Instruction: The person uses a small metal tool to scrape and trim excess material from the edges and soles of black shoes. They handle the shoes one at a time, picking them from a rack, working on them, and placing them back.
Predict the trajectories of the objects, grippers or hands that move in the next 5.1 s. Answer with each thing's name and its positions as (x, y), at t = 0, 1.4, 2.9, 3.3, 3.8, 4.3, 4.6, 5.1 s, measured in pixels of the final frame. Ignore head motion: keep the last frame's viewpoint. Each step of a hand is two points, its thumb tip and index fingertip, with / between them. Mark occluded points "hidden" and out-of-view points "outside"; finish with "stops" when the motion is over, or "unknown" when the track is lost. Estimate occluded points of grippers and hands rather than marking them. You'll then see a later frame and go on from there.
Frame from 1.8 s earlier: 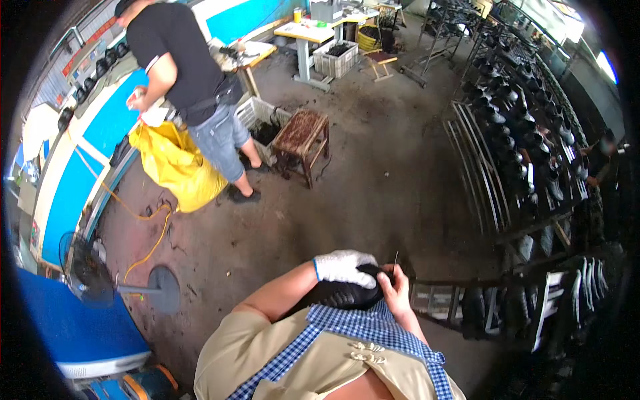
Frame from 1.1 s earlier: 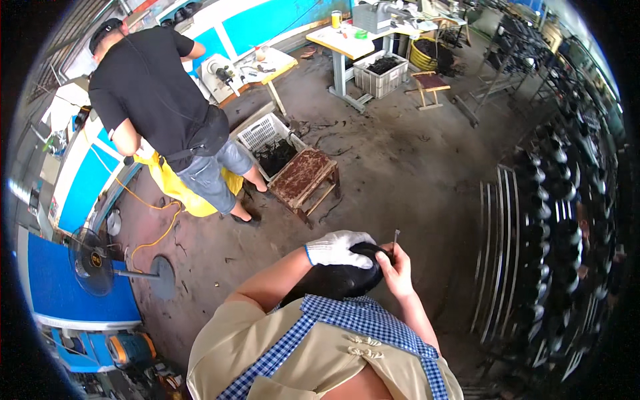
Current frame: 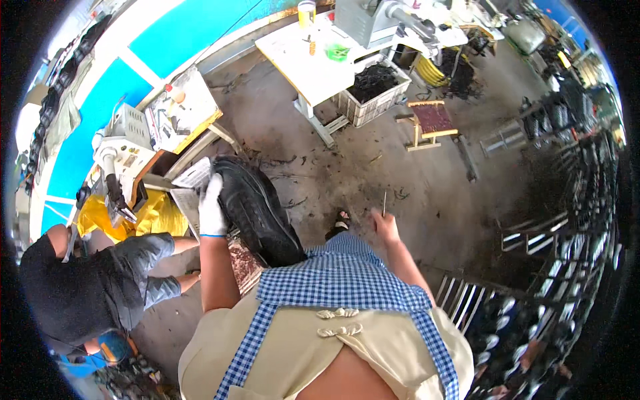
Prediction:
small metal scraping tool: (385, 205) (347, 58) (336, 33) (345, 47) (338, 40) (343, 41) (351, 38) outside
black leather shoe: (255, 212) (255, 81) (337, 65) (337, 65) (336, 61) (336, 60) (328, 44) (331, 17)
left hand: (216, 178)/(221, 169) (218, 61)/(211, 73) (326, 43)/(318, 54) (322, 44)/(315, 55) (322, 40)/(315, 51) (321, 40)/(313, 49) (312, 27)/(302, 34) (323, 1)/(309, 3)
right hand: (373, 209)/(368, 220) (351, 54)/(351, 57) (348, 31)/(345, 28) (349, 43)/(349, 45) (351, 32)/(348, 35) (352, 38)/(349, 39) (351, 36)/(349, 32) (346, 2)/outside

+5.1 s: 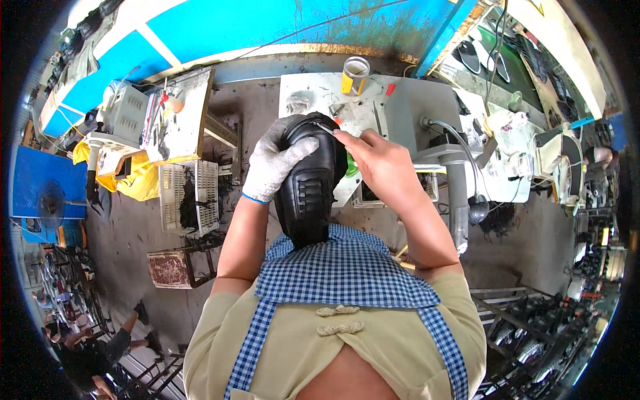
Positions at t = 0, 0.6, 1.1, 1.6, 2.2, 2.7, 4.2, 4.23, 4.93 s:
small metal scraping tool: (331, 131) (331, 125) (329, 123) (327, 122) (328, 124) (320, 124) (231, 267) (224, 274) (157, 311)
black leather shoe: (309, 182) (308, 179) (307, 176) (308, 176) (309, 179) (304, 180) (229, 315) (226, 320) (194, 367)
right hand: (358, 157)/(342, 135) (359, 148)/(341, 126) (354, 147)/(338, 122) (343, 141)/(334, 122) (353, 143)/(338, 126) (335, 142)/(327, 127) (254, 268)/(237, 267) (247, 275)/(231, 274) (171, 317)/(158, 310)

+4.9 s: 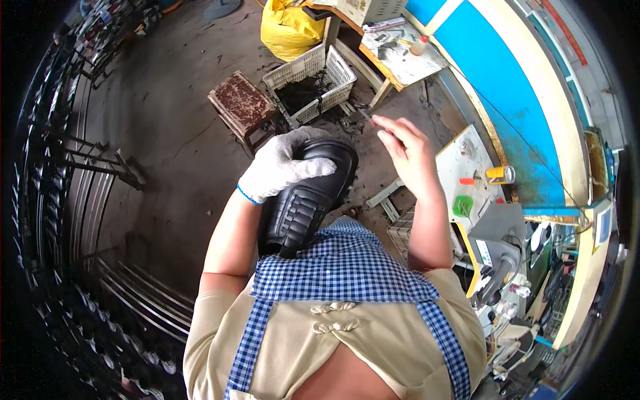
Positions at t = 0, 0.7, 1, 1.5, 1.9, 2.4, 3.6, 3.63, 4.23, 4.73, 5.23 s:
small metal scraping tool: (369, 118) (411, 148) (422, 131) (373, 140) (386, 103) (393, 152) hidden hidden hidden hidden (180, 118)
black leather shoe: (305, 197) (369, 138) (410, 127) (377, 138) (379, 148) (377, 145) (429, 165) (432, 164) (362, 146) (221, 150) (143, 139)
left hand: (333, 168)/(328, 138) (304, 134)/(320, 133) (335, 125)/(331, 114) (374, 150)/(366, 140) (371, 160)/(367, 142) (377, 157)/(372, 147) (405, 165)/(397, 159) (407, 162)/(398, 156) (313, 133)/(318, 130) (209, 165)/(203, 156) (160, 159)/(157, 165)
right hand: (376, 139)/(376, 119) (378, 168)/(403, 124) (395, 159)/(409, 121) (385, 141)/(385, 131) (380, 126)/(377, 126) (381, 162)/(380, 151) (418, 188)/(411, 179) (419, 193)/(414, 182) (370, 185)/(374, 162) (267, 165)/(269, 156) (176, 136)/(184, 140)

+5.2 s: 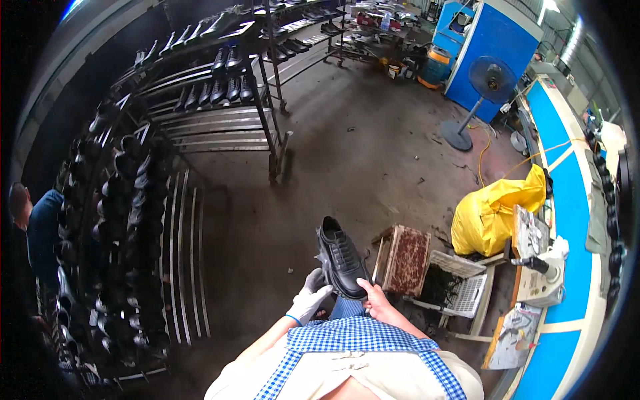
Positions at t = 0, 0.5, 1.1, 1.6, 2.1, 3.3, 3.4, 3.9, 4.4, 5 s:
small metal scraping tool: (376, 268) (363, 153) (368, 76) (360, 47) (337, 20) (305, 1) outside (315, 4) (301, 10) (297, 10)
black leather shoe: (341, 258) (337, 136) (349, 64) (345, 34) (324, 14) (287, 1) stops
black leather shoe: hidden (274, 5) (274, 5) (274, 5) (274, 5) (290, 10) (296, 8) (314, 5) (308, 5) (296, 16)
left hand: (331, 286)/(319, 269) (337, 160)/(324, 162) (353, 83)/(352, 88) (349, 43)/(348, 50) (308, 26)/(307, 31) (282, 5)/(276, 7) (291, 6)/(284, 6) (312, 5)/(304, 7) (299, 2)/(295, 3) (298, 28)/(297, 31)
right hand: (359, 279)/(358, 286) (352, 157)/(348, 168) (359, 79)/(360, 85) (354, 49)/(354, 53) (333, 23)/(331, 26) (301, 5)/(299, 4) (301, 3)/(299, 1) (311, 4)/(309, 2) (304, 13)/(302, 14) (302, 10)/(289, 12)

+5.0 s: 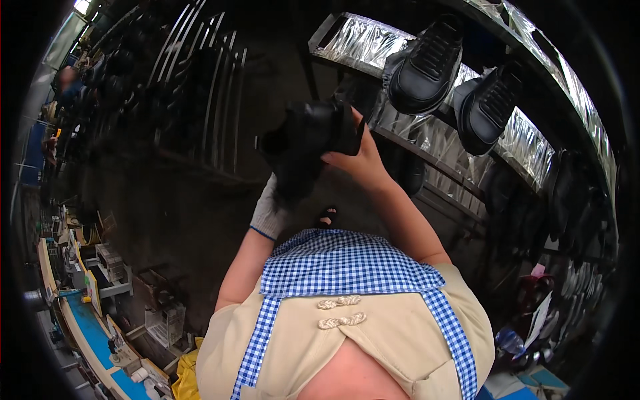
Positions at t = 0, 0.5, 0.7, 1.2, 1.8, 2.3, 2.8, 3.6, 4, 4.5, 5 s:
small metal scraping tool: (360, 130) (348, 165) (343, 181) (433, 177) hidden hidden (482, 158) (485, 201) (456, 200) (396, 229) (370, 233)
black leather shoe: (305, 145) (302, 159) (311, 159) (306, 149) (350, 89) (357, 37) stops
black leather shoe: (489, 108) (489, 108) (489, 108) (489, 108) (489, 108) (489, 108) (493, 112) (422, 195) (333, 181) (327, 239) (338, 236)
left hand: (276, 170)/(292, 164) (311, 172)/(306, 153) (330, 173)/(325, 157) (317, 159)/(313, 150) (325, 74)/(315, 45) (386, 122)/(400, 89) (420, 125)/(447, 115) (350, 186)/(363, 178) (284, 140)/(290, 126) (350, 227)/(355, 181) (366, 229)/(370, 189)
right hand: (322, 160)/(341, 106) (335, 166)/(331, 123) (350, 164)/(337, 148) (413, 185)/(412, 196) (341, 151)/(348, 135) (423, 142)/(414, 146) (482, 133)/(470, 139) (435, 221)/(471, 174) (426, 198)/(433, 178) (379, 211)/(371, 201) (383, 218)/(384, 206)

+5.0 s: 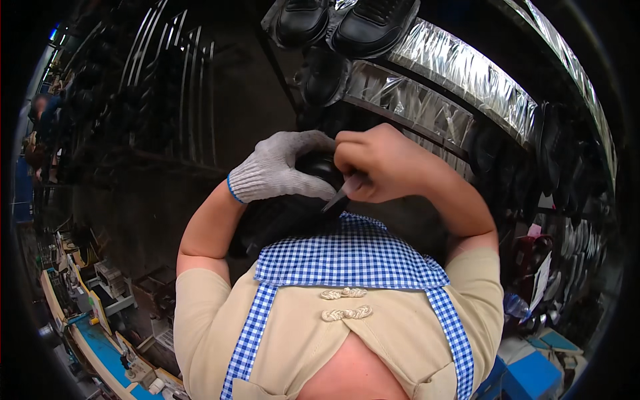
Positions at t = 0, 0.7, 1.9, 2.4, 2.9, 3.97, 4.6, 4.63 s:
small metal scraping tool: (338, 197) (363, 207) (454, 157) (478, 199) (363, 301) (438, 162) (419, 131) (414, 135)
black leather shoe: (295, 200) (307, 188) (397, 162) (427, 45) stops
black leather shoe: (324, 76) (324, 76) (324, 76) (324, 76) (324, 76) (324, 82) (329, 97) (330, 98)
left hand: (331, 192)/(333, 151) (320, 181)/(323, 133) (334, 185)/(367, 191) (403, 62)/(407, 60) (403, 135)/(405, 131) (323, 97)/(316, 99) (313, 108)/(323, 109) (313, 113)/(325, 114)
right hand: (350, 179)/(348, 166) (360, 208)/(362, 200) (414, 173)/(432, 127) (470, 213)/(484, 186) (422, 274)/(426, 231) (422, 152)/(420, 144) (404, 124)/(398, 124) (399, 129)/(395, 127)

